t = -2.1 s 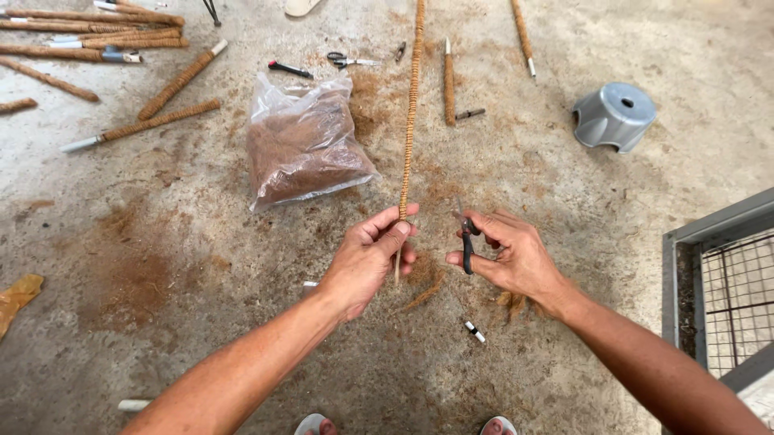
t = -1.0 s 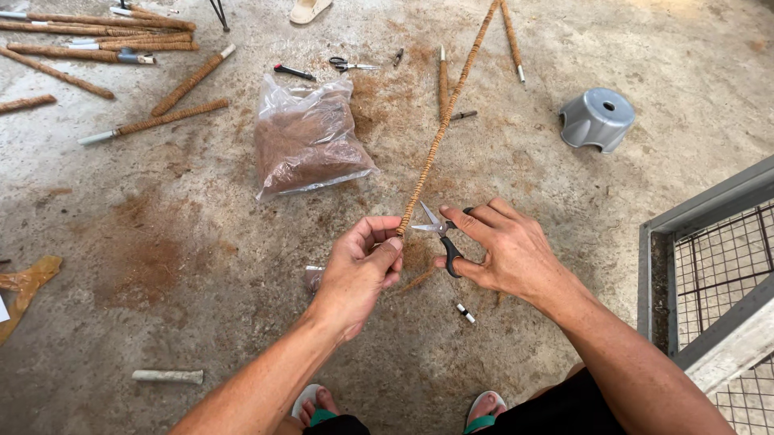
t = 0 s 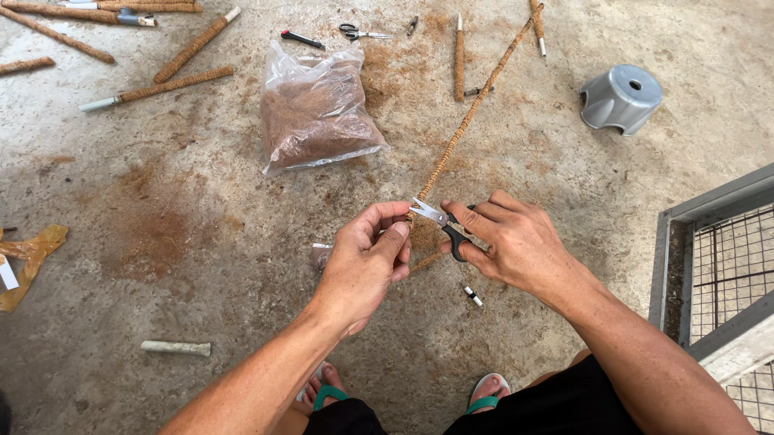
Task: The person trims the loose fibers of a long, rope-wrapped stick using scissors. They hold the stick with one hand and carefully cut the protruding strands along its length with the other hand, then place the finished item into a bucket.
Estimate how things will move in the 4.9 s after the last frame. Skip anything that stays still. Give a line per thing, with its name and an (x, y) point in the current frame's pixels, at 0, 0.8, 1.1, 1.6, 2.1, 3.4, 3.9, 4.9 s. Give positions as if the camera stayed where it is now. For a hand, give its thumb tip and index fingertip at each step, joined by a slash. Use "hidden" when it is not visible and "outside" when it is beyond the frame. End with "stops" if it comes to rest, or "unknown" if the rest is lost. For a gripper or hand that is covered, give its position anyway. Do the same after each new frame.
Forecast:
long thin rope-wrapped stick: (470, 112) (460, 114) (463, 111) (469, 112) (475, 116) (448, 115) (439, 116) (428, 120)
black-handled scissors: (445, 222) (439, 230) (438, 233) (438, 231) (462, 210) (442, 229) (452, 211) (444, 228)
left hand: (405, 225)/(415, 213) (403, 227)/(388, 199) (400, 228)/(382, 193) (402, 229)/(377, 192) (402, 233)/(384, 197) (408, 231)/(413, 232) (404, 234)/(408, 233) (401, 230)/(403, 228)
right hand: (455, 255)/(447, 207) (442, 271)/(444, 217) (443, 274)/(446, 222) (443, 263)/(443, 221) (451, 240)/(461, 207) (448, 259)/(445, 208) (456, 244)/(458, 191) (449, 259)/(447, 207)

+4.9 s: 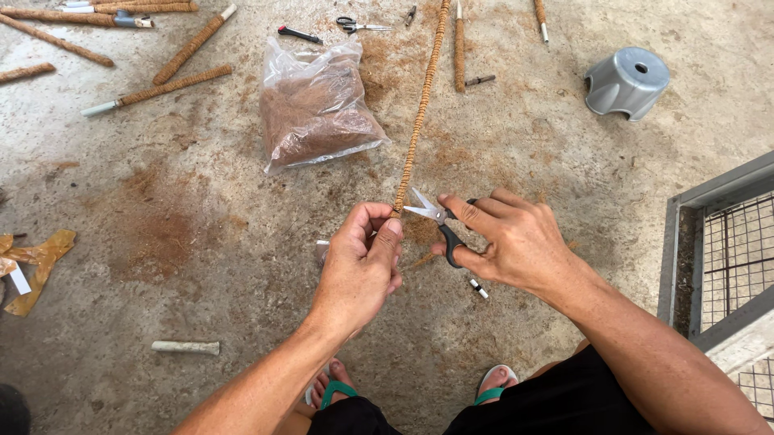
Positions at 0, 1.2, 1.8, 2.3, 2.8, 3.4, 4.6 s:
long thin rope-wrapped stick: (422, 111) (440, 113) (440, 115) (438, 116) (439, 116) (432, 117) (516, 128)
black-handled scissors: (443, 220) (436, 218) (436, 219) (440, 213) (439, 215) (438, 216) (532, 152)
left hand: (398, 223)/(401, 222) (402, 230)/(399, 223) (401, 231)/(396, 220) (397, 230)/(394, 218) (400, 230)/(400, 220) (397, 227)/(396, 218) (422, 251)/(420, 235)
right hand: (448, 251)/(445, 199) (445, 248)/(440, 201) (443, 249)/(437, 198) (447, 244)/(446, 197) (450, 240)/(443, 200) (447, 243)/(442, 200) (486, 170)/(497, 155)

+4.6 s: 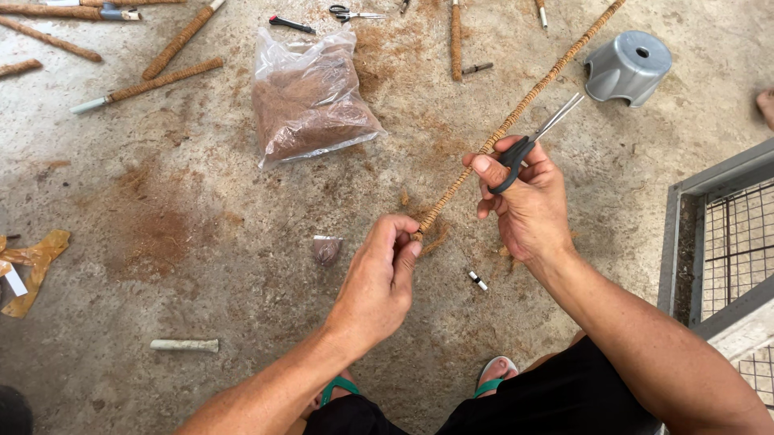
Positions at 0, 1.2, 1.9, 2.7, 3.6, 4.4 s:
long thin rope-wrapped stick: (513, 118) (433, 117) (427, 117) (426, 122) (431, 123) (441, 123)
black-handled scissors: (530, 143) (438, 211) (437, 211) (443, 196) (449, 188) (464, 167)
left hand: (418, 246)/(416, 231) (394, 223)/(407, 221) (393, 224)/(400, 221) (390, 227)/(406, 226) (394, 231)/(408, 230) (396, 234)/(413, 233)
right hand: (483, 162)/(494, 146) (447, 236)/(440, 184) (445, 233)/(440, 193) (445, 223)/(451, 179) (449, 212)/(456, 175) (469, 190)/(472, 156)

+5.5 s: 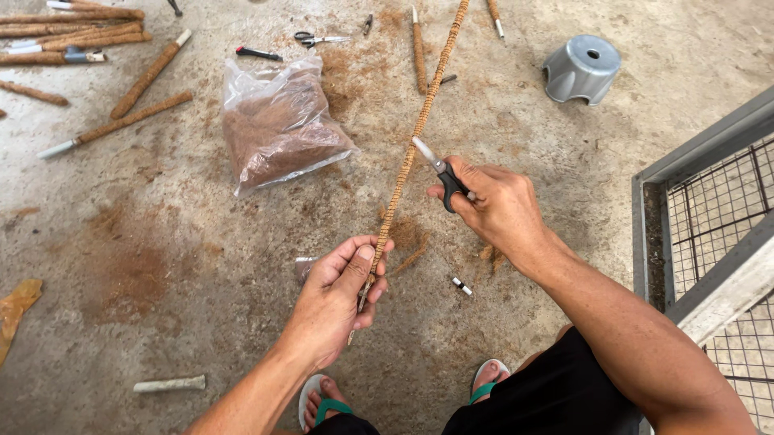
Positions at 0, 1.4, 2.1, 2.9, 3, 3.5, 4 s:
long thin rope-wrapped stick: (409, 157) (420, 168) (414, 183) (408, 192) (410, 189) (408, 186) (403, 192)
black-handled scissors: (444, 172) (454, 205) (451, 207) (441, 218) stops
left hand: (371, 249)/(392, 248) (410, 235)/(418, 229) (410, 237)/(415, 233) (406, 239)/(409, 231) (406, 239)/(410, 231) (397, 232)/(416, 226) (395, 234)/(420, 229)
right hand: (443, 195)/(443, 160) (459, 234)/(460, 183) (460, 230)/(456, 196) (455, 241)/(447, 207) (453, 244)/(444, 206) (449, 243)/(441, 198) (453, 242)/(441, 193)

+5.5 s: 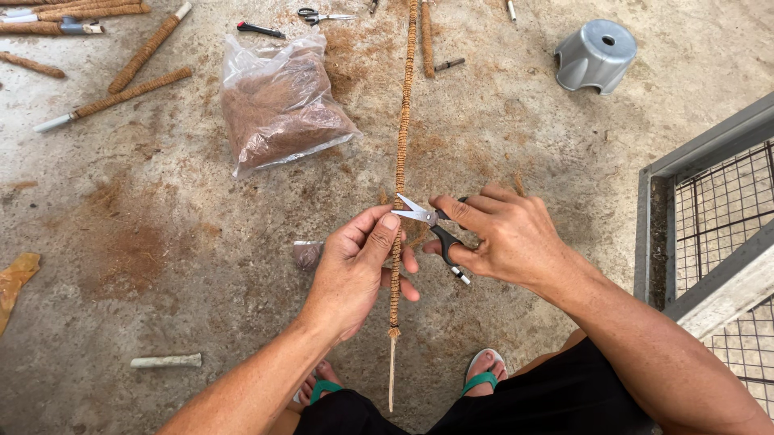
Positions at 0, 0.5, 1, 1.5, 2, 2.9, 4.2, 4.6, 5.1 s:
black-handled scissors: (434, 220) (443, 207) (445, 202) (442, 208) (445, 196) (440, 202) (434, 242) stops
left hand: (394, 220)/(414, 219) (394, 223)/(419, 217) (397, 225)/(422, 218) (395, 225)/(417, 220) (400, 230)/(426, 227) (386, 224)/(404, 209) (376, 216)/(393, 203) (380, 217)/(400, 205) (381, 219)/(399, 207)
right hand: (452, 241)/(440, 203) (455, 231)/(447, 195) (452, 229)/(452, 190) (450, 228)/(447, 195) (459, 225)/(452, 180) (451, 223)/(443, 188) (443, 254)/(431, 220) (438, 259)/(424, 224) (450, 255)/(431, 226)

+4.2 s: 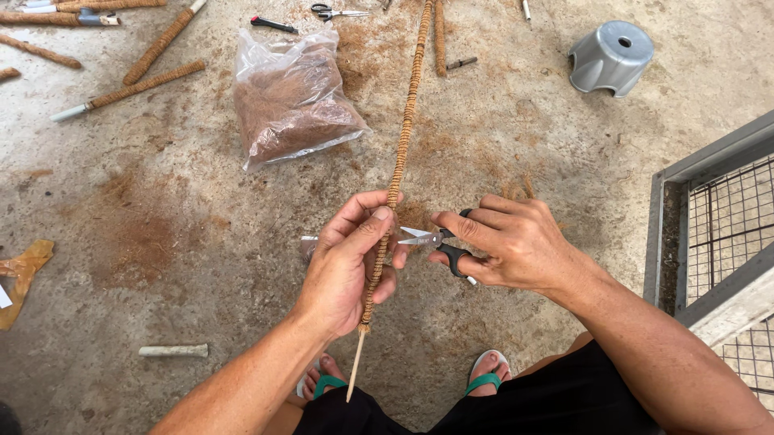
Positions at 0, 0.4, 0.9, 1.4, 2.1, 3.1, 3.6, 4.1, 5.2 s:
long thin rope-wrapped stick: (397, 181) (397, 185) (395, 185) (390, 182) (379, 183) (413, 197) (417, 195) (415, 194) (427, 190)
black-handled scissors: (439, 240) (433, 245) (436, 245) (435, 265) (435, 261) (448, 206) (450, 198) (456, 192) (466, 176)
left hand: (382, 213)/(399, 200) (386, 214)/(406, 202) (387, 216)/(405, 204) (383, 213)/(400, 200) (378, 211)/(385, 203) (403, 228)/(424, 217) (405, 231)/(424, 219) (411, 234)/(416, 226) (417, 244)/(420, 227)
right hand: (448, 252)/(437, 218) (443, 257)/(430, 222) (455, 253)/(436, 224) (442, 282)/(431, 243) (459, 276)/(435, 238) (459, 227)/(453, 188) (453, 226)/(452, 185) (460, 213)/(457, 179) (469, 197)/(465, 163)

